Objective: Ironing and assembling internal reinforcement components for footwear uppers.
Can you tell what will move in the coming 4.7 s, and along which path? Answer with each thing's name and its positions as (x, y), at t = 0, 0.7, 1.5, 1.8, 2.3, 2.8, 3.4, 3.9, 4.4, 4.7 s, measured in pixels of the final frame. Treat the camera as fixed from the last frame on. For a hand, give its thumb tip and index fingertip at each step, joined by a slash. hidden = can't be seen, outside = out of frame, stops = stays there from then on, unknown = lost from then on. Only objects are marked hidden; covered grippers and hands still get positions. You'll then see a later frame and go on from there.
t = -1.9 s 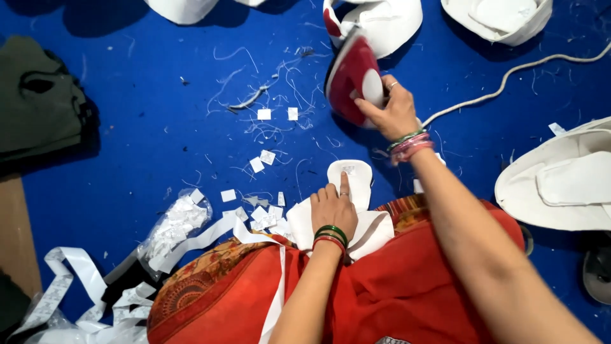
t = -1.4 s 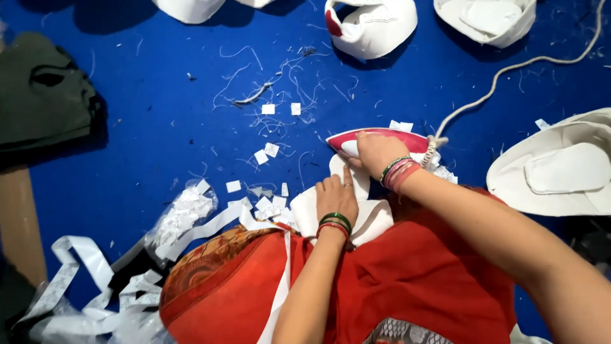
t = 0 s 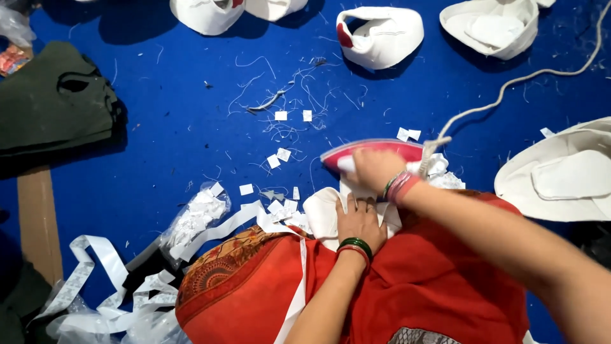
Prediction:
red and white electric iron: (374, 158) (368, 138) (370, 119) (369, 118) (357, 116) stops
white shoe upper: (351, 212) (352, 209) outside hidden hidden hidden hidden hidden hidden hidden
white shoe upper: hidden hidden hidden hidden outside outside outside (486, 223) (409, 240) (355, 199)
left hand: (384, 222)/(369, 197) (387, 207)/(362, 180) outside (402, 93)/(413, 55) (274, 200)/(276, 184) (272, 199)/(274, 186) (421, 254)/(429, 213) (456, 242)/(448, 209) (350, 241)/(330, 249) (330, 190)/(324, 190)
right hand: (348, 169)/(365, 154) (342, 152)/(355, 132) (375, 130)/(394, 115) (372, 137)/(389, 120) (550, 234)/(556, 226) outside outside (502, 229)/(478, 202) (424, 213)/(435, 177) (333, 263)/(332, 238)

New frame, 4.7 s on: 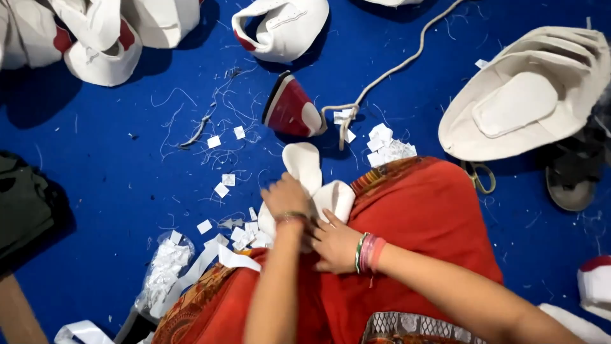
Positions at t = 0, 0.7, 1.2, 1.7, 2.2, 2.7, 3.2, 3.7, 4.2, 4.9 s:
red and white electric iron: (292, 108) (292, 108) (292, 108) (292, 108) (292, 108) (288, 123) (314, 138) (308, 143) (309, 130) (314, 150)
white shoe upper: (307, 196) (297, 196) (295, 206) stops
small white label: (341, 117) (338, 113) (336, 110) (301, 160) (296, 164) (297, 160) hidden hidden hidden hidden
left hand: (298, 186)/(293, 187) (294, 195)/(294, 175) (301, 198)/(302, 182) (305, 197)/(303, 181) (302, 190)/(295, 168) (301, 192)/(297, 167) (332, 193)/(313, 189) (342, 208)/(314, 186) (341, 207)/(313, 184) (338, 195)/(304, 176)
right hand: (314, 261)/(306, 237) (340, 125)/(341, 118) (338, 95)/(337, 93) (300, 159)/(300, 154) (307, 160)/(310, 154) (276, 130)/(293, 107) (284, 160)/(299, 140) (277, 159)/(293, 140) (288, 158)/(297, 138) (291, 163)/(302, 139)

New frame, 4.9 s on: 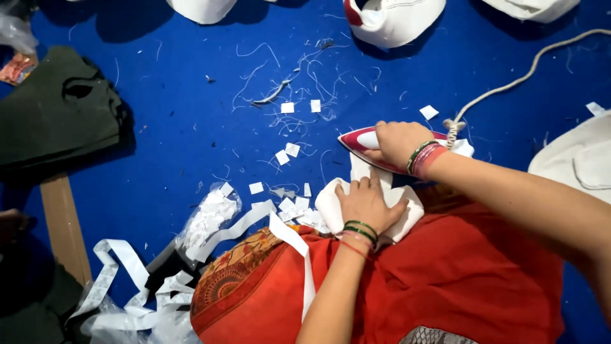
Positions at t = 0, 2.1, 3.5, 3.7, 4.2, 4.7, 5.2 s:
red and white electric iron: (390, 146) (375, 79) stops
white shoe upper: hidden outside (361, 192) (355, 183) (356, 186) (350, 197) (361, 202)
small white label: (429, 112) (429, 112) (429, 112) (429, 112) (412, 125) (395, 137) (371, 160)
left hand: (408, 201)/(373, 170) (317, 198)/(322, 181) (356, 186)/(341, 189) (353, 167)/(340, 165) (353, 173)/(356, 155) (362, 192)/(361, 181) (373, 199)/(371, 189)
right hand: (365, 153)/(383, 132) outside (368, 231)/(355, 217) (388, 209)/(376, 196) (405, 112)/(412, 108) (404, 132)/(397, 128) (374, 156)/(374, 150)

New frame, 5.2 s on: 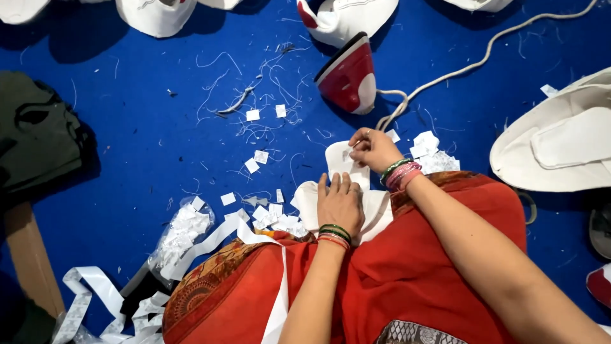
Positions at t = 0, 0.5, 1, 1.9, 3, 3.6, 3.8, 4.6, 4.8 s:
red and white electric iron: (348, 76) (348, 76) (348, 76) (355, 108) (371, 135) (360, 134) (357, 130) (368, 67) (365, 69)
white shoe upper: (344, 199) (340, 199) (341, 196) (343, 197) (343, 197) (342, 198) (342, 195) (350, 196) outside
left hand: (355, 195)/(353, 185) (355, 193)/(352, 182) (357, 174)/(340, 154) (355, 178)/(341, 154) (383, 205)/(357, 174) (384, 206)/(358, 175) (380, 208)/(357, 175) (355, 183)/(343, 177) outside
right hand: (353, 151)/(353, 146) (350, 153)/(350, 151) (348, 151)/(351, 151) (343, 122)/(360, 99) (341, 153)/(357, 134) (329, 150)/(347, 127) (330, 141)/(348, 122) (361, 76)/(389, 67) (359, 84)/(384, 74)

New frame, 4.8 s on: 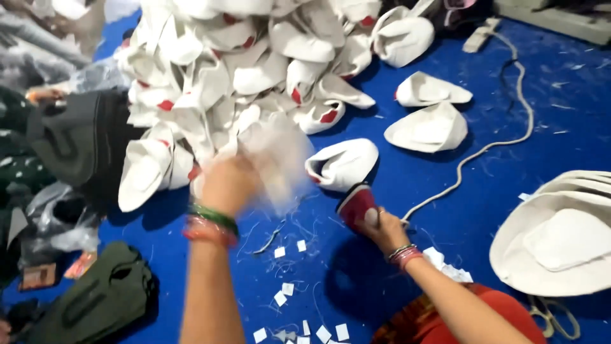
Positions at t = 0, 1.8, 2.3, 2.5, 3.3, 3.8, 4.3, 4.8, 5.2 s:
white shoe upper: hidden (379, 304) (371, 310) (360, 324) (348, 318) (349, 326) (352, 326) (351, 328) (353, 335)
small white label: (390, 264) (390, 264) (390, 264) (390, 264) (390, 264) (384, 270) (378, 276) (346, 278) (344, 279)
left hand: (263, 174)/(256, 160) (312, 335)/(313, 316) outside/(282, 340) outside/(319, 326) (332, 296)/(328, 273) (348, 312)/(347, 299) (377, 319)/(353, 299) (367, 314)/(353, 299) (359, 301)/(342, 288)
right hand: (357, 221)/(377, 211) outside (424, 333)/(399, 307) (414, 326)/(384, 314) outside (390, 258)/(395, 253) (384, 274)/(384, 268) (348, 274)/(344, 267) (344, 282)/(329, 268)

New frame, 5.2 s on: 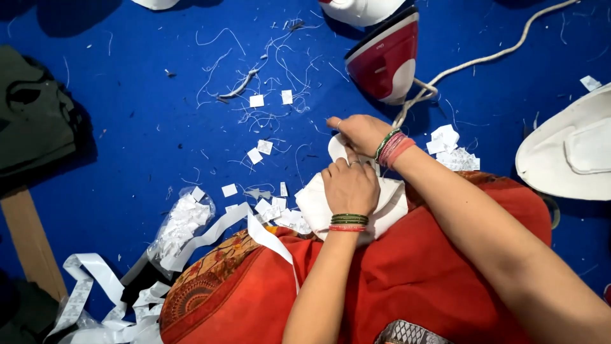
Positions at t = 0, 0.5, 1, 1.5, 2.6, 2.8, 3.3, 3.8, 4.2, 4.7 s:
red and white electric iron: (385, 59) (385, 59) (381, 49) (391, 118) (397, 90) (388, 126) (387, 112) (408, 38) (431, 73) (509, 51)
white shoe upper: (351, 194) (351, 189) (351, 186) (352, 187) (353, 178) (353, 187) (357, 183) (361, 187) hidden hidden
left hand: (365, 162)/(346, 146) (363, 160)/(344, 141) (366, 158)/(346, 138) (370, 160)/(338, 143) (384, 198)/(371, 162) (385, 198)/(372, 162) (387, 199)/(374, 160) (387, 189)/(380, 165) unknown
right hand: (346, 139)/(330, 122) (355, 127)/(347, 117) (379, 75)/(400, 52) (358, 134)/(373, 107) (361, 112)/(380, 88) (354, 133)/(373, 110) (352, 125)/(372, 103) (398, 49)/(432, 42) (415, 89)/(444, 77) (575, 185)/(602, 175)

